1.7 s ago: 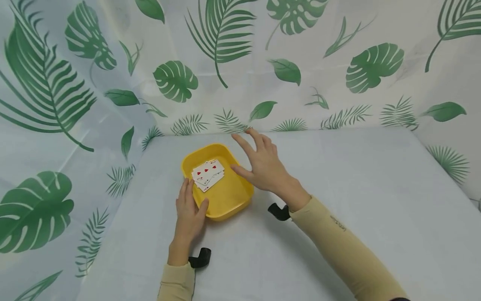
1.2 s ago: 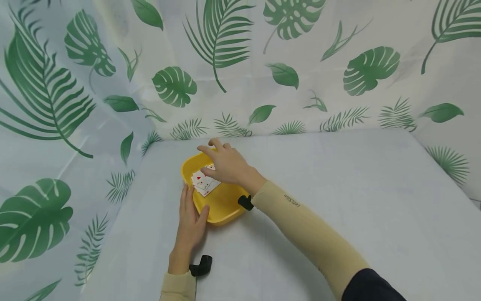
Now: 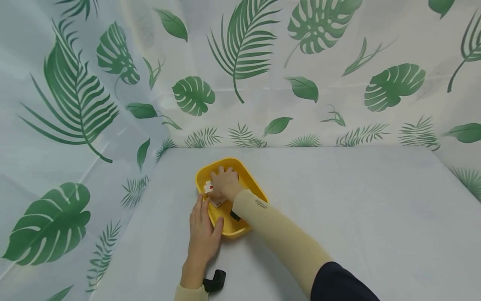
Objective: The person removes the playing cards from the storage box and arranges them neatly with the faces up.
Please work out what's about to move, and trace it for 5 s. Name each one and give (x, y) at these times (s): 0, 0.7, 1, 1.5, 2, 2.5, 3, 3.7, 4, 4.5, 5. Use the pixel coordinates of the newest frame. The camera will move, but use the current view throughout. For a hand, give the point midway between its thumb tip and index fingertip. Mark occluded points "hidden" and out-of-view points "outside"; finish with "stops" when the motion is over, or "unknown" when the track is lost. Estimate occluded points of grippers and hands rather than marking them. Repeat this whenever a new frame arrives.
three of hearts playing card: (210, 187) (213, 183) (218, 180) (261, 173) (287, 184) (285, 185) (279, 183) stops
right hand: (218, 184) (216, 181) (223, 180) (265, 177) (292, 188) (290, 186) (285, 185) (263, 162) (233, 165) (214, 177) (219, 193)

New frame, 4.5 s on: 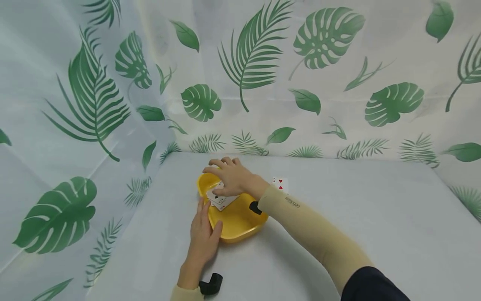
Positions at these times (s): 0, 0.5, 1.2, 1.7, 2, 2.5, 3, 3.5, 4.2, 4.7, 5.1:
three of spades playing card: (216, 194) (215, 196) (214, 196) (216, 194) (215, 188) (246, 178) (298, 182) (308, 191) (308, 193) (312, 192) (312, 192)
right hand: (217, 181) (221, 197) (219, 197) (221, 195) (219, 189) (250, 182) (304, 185) (316, 193) (318, 196) (303, 174) (267, 169)

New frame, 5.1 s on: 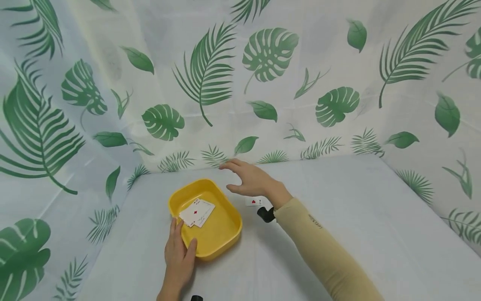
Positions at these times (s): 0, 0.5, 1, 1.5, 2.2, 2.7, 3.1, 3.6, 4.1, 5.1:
ace of diamonds playing card: (195, 212) (195, 212) (195, 212) (188, 216) (187, 216) (186, 208) (196, 199) (244, 194) (286, 189) (301, 195)
right hand: (232, 177) (204, 195) (197, 208) (195, 219) (193, 216) (191, 209) (202, 208) (246, 203) (293, 197) (309, 196)

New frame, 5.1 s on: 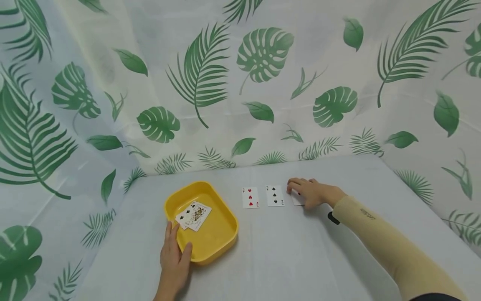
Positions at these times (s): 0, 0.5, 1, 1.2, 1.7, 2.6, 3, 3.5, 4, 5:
joker playing card: (198, 215) (198, 215) (198, 215) (198, 215) (198, 215) (186, 218) (188, 218) (187, 218) (186, 215) (208, 193)
right hand: (306, 197) (302, 194) (280, 181) (265, 181) (215, 191) (191, 215) (192, 218) (194, 217) (195, 211) (216, 203)

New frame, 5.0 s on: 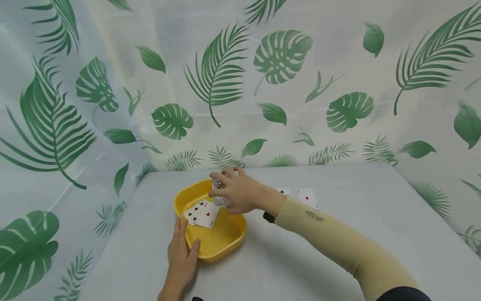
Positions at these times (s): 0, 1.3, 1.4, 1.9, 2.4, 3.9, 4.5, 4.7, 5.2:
joker playing card: (220, 192) (319, 192) (324, 194) (333, 201) stops
right hand: (226, 203) (325, 197) (328, 198) (338, 200) (336, 199) (228, 193) (205, 204) (202, 205) (204, 213)

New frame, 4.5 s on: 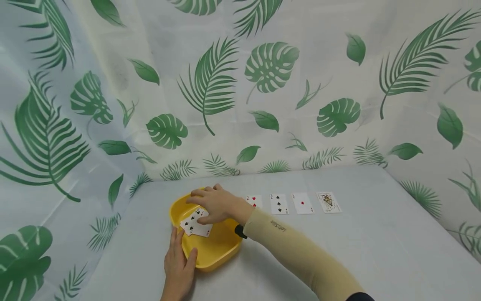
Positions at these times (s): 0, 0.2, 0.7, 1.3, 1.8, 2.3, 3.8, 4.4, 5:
ace of hearts playing card: (202, 225) (202, 225) (202, 225) (197, 225) (197, 222) (201, 205) (307, 203) (334, 206) (350, 206)
right hand: (200, 211) (198, 212) (200, 221) (201, 227) (202, 221) (204, 210) (306, 206) (340, 209) (353, 208)

